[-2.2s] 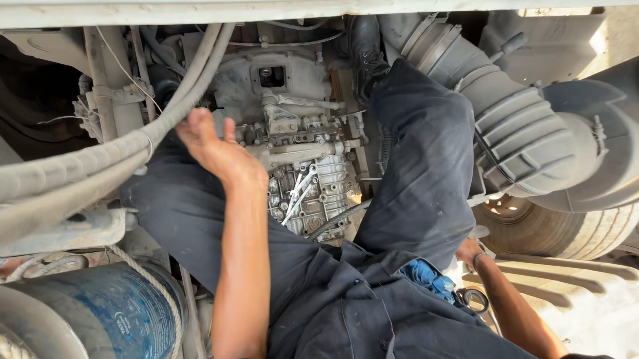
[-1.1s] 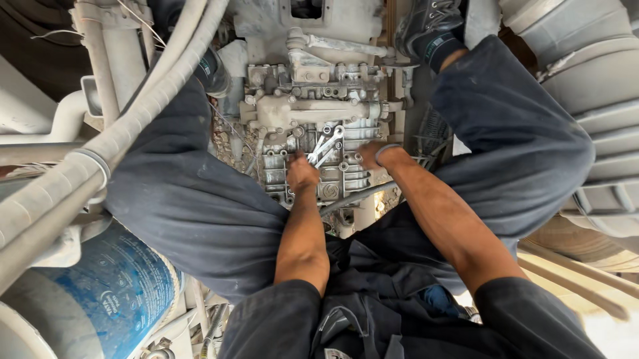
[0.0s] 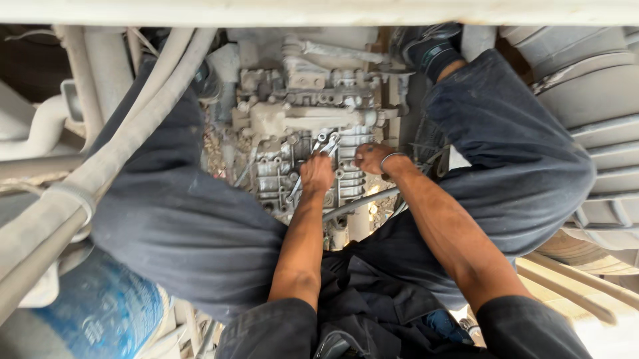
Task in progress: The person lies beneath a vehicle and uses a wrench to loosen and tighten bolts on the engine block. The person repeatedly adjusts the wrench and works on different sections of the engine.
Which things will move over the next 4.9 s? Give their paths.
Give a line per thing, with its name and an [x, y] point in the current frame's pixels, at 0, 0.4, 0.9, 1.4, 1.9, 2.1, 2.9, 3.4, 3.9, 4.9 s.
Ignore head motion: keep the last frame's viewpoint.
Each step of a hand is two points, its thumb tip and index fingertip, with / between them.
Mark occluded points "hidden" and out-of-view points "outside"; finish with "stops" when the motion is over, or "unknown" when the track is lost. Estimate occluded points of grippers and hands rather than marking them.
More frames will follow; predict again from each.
silver double-ended ring wrench: [316, 156] [331, 133] [290, 168] [298, 130] [298, 127] [299, 133] [281, 171] [296, 132] [316, 116] [310, 121]
left hand: [329, 158]/[327, 156] [324, 115]/[335, 124] [278, 146]/[287, 154] [267, 138]/[263, 132] [257, 104]/[257, 105] [249, 96]/[250, 93] [268, 130]/[267, 127] [266, 131]/[270, 126] [271, 133]/[269, 122] [275, 132]/[261, 126]
right hand: [347, 162]/[353, 157] [331, 139]/[331, 150] [285, 170]/[281, 168] [308, 135]/[301, 126] [300, 129]/[302, 137] [298, 133]/[302, 144] [274, 164]/[269, 168] [301, 129]/[303, 127] [320, 113]/[325, 122] [314, 119]/[320, 127]

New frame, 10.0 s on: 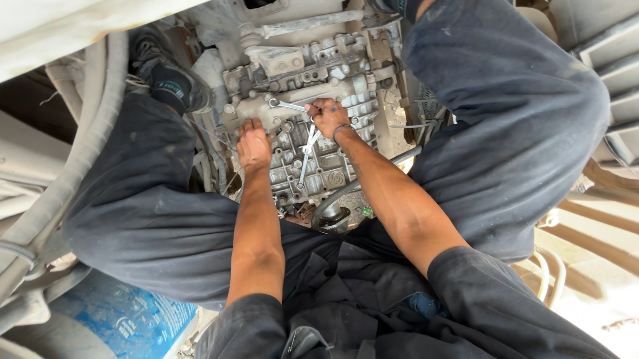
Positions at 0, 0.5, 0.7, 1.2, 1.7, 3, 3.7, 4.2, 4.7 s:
left hand: [272, 137]/[258, 121] [269, 134]/[261, 130] [269, 132]/[262, 129] [267, 133]/[261, 131] [268, 126]/[261, 138] [274, 138]/[258, 125] [271, 131]/[267, 131] [272, 124]/[262, 116] [277, 130]/[270, 124]

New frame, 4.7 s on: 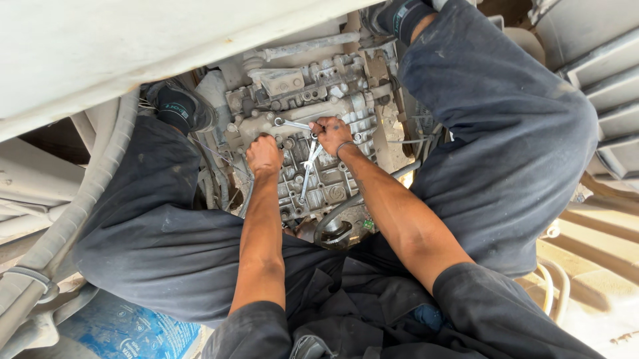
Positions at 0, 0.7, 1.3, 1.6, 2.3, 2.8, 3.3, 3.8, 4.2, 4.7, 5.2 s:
silver double-ended ring wrench: [303, 126] [300, 113] [295, 106] [287, 111] [284, 112] [296, 104] [309, 93] [307, 97] [309, 87] [300, 96] [297, 104]
small steel bolt: hidden hidden [279, 133] [286, 134] [281, 135] [290, 131] [299, 119] [296, 118] [289, 99] [291, 119] [282, 117]
left hand: [277, 148]/[270, 143] [264, 126]/[264, 132] [278, 124]/[285, 130] [284, 125]/[294, 130] [280, 123]/[288, 124] [290, 120]/[300, 122] [294, 120]/[299, 125] [289, 117]/[295, 116] [279, 97]/[281, 94] [295, 126]/[294, 122] [291, 120]/[284, 117]
right hand: [305, 121]/[314, 128] [299, 114]/[308, 124] [288, 123]/[291, 122] [290, 133]/[285, 128] [286, 134]/[282, 128] [292, 123]/[289, 120] [301, 113]/[296, 109] [301, 116]/[294, 108] [296, 99]/[292, 93] [290, 115]/[287, 109] [293, 98]/[292, 119]

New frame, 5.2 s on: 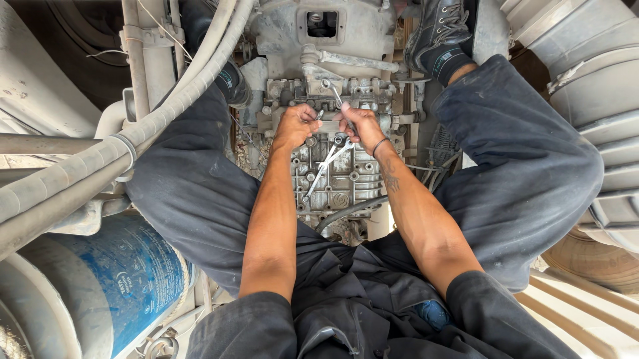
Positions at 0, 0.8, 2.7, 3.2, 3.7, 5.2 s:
silver double-ended ring wrench: [341, 106] [354, 103] outside outside [539, 196] [303, 163]
left hand: [326, 120]/[320, 116] [313, 115]/[316, 113] unknown
right hand: [341, 99]/[331, 118] [353, 88]/[345, 117] outside outside [487, 192]/[481, 180] [298, 146]/[291, 155]

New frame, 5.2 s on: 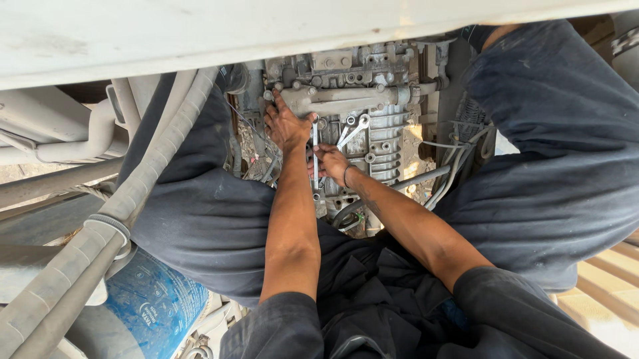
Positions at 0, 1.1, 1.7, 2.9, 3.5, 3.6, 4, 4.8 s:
silver double-ended ring wrench: [316, 160] [318, 156] [329, 145] [343, 120] [337, 124] [337, 117] [340, 104] [322, 140]
left hand: [319, 113]/[269, 83] [317, 112]/[270, 88] [333, 127]/[347, 147] [321, 110]/[271, 88] [321, 111]/[272, 87] [321, 110]/[272, 86] [320, 103]/[271, 85] [318, 108]/[270, 85]
right hand: [308, 142]/[301, 152] [312, 140]/[307, 159] [323, 132]/[316, 153] [330, 119]/[339, 121] [329, 122]/[336, 123] [329, 119]/[335, 118] [335, 108]/[333, 107] [315, 129]/[311, 132]

